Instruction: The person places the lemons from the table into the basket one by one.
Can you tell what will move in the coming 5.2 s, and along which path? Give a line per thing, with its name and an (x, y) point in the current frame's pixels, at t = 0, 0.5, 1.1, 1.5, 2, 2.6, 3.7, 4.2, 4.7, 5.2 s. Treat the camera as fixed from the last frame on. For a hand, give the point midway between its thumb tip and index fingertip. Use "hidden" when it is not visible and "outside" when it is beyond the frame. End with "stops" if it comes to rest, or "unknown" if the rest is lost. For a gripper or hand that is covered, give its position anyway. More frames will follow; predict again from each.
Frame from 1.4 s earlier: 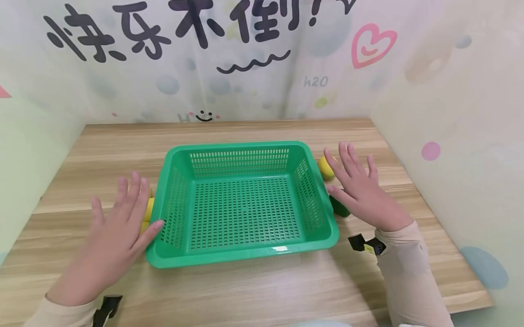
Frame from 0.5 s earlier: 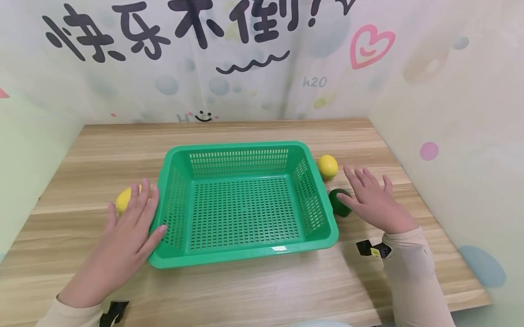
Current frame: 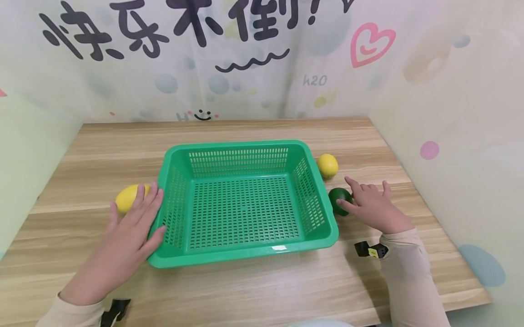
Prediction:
dark green lime: (340, 201) (340, 200) (339, 200) (339, 200) (340, 198) (347, 189) (347, 177) (344, 172) (338, 168) (327, 166)
right hand: (340, 189) (339, 196) (338, 200) (338, 199) (339, 197) (348, 190) (348, 178) (345, 173) (338, 169) (327, 166)

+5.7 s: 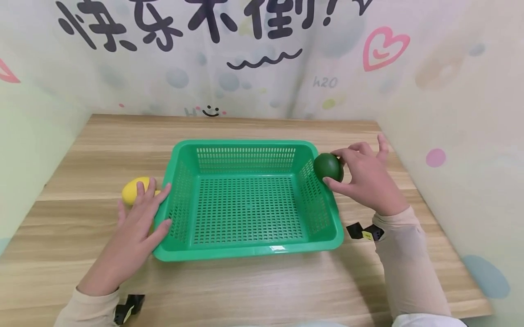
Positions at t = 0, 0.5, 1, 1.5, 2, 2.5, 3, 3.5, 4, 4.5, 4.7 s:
dark green lime: (328, 169) (320, 164) (315, 158) (305, 155) (293, 157) (285, 159) (279, 158) (274, 157) (264, 157) (254, 157) (250, 158)
right hand: (328, 168) (320, 164) (316, 155) (304, 155) (293, 156) (285, 159) (278, 158) (272, 157) (263, 156) (253, 157) (248, 157)

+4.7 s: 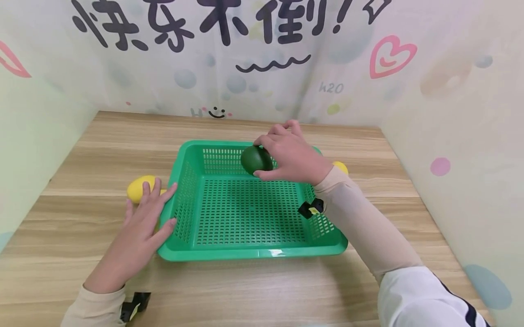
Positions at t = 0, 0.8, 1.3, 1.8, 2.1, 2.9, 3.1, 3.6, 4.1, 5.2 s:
dark green lime: (256, 161) (241, 168) (234, 172) (223, 179) (221, 180) (216, 184) (214, 184) (215, 184) (215, 185) (220, 187)
right hand: (255, 160) (240, 167) (231, 174) (222, 180) (219, 182) (216, 186) (214, 186) (215, 186) (214, 187) (241, 159)

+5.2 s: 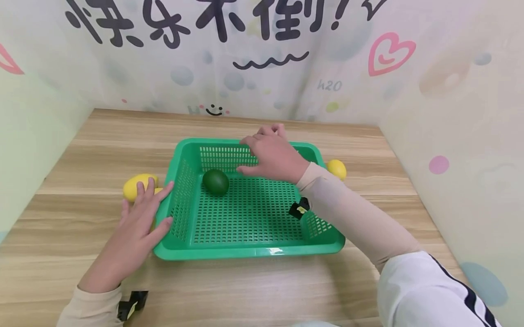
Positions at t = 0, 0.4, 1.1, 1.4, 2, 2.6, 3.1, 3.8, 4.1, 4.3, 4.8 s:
right hand: (237, 158) (256, 147) (291, 141) (313, 143) (331, 150) (334, 150) (336, 156) (338, 166) stops

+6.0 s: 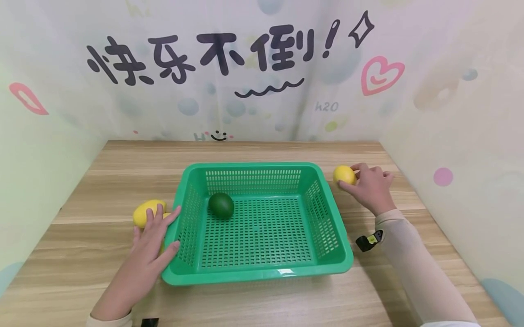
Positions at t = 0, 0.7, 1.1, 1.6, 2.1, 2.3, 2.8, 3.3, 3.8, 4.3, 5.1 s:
yellow lemon: (344, 177) (345, 170) (345, 166) (343, 162) (341, 160) (338, 158) (332, 156) (328, 152) (319, 149) (311, 150) (300, 152)
right hand: (344, 176) (343, 168) (344, 166) (343, 161) (340, 158) (337, 157) (331, 154) (328, 149) (320, 147) (312, 148) (299, 150)

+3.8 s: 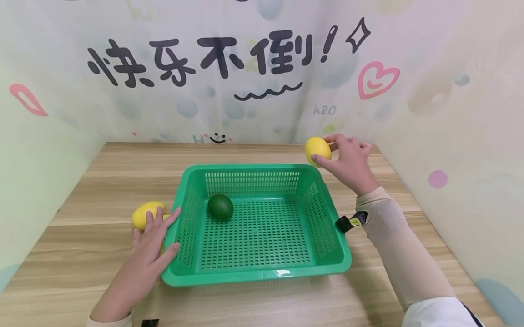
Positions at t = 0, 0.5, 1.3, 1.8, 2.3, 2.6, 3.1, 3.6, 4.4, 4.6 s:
yellow lemon: (318, 152) (310, 153) (299, 155) (291, 158) (285, 158) (282, 160) (278, 163) (267, 166) (257, 176) (255, 179)
right hand: (318, 149) (310, 150) (298, 153) (290, 157) (284, 157) (281, 158) (275, 161) (265, 166) (256, 176) (253, 178)

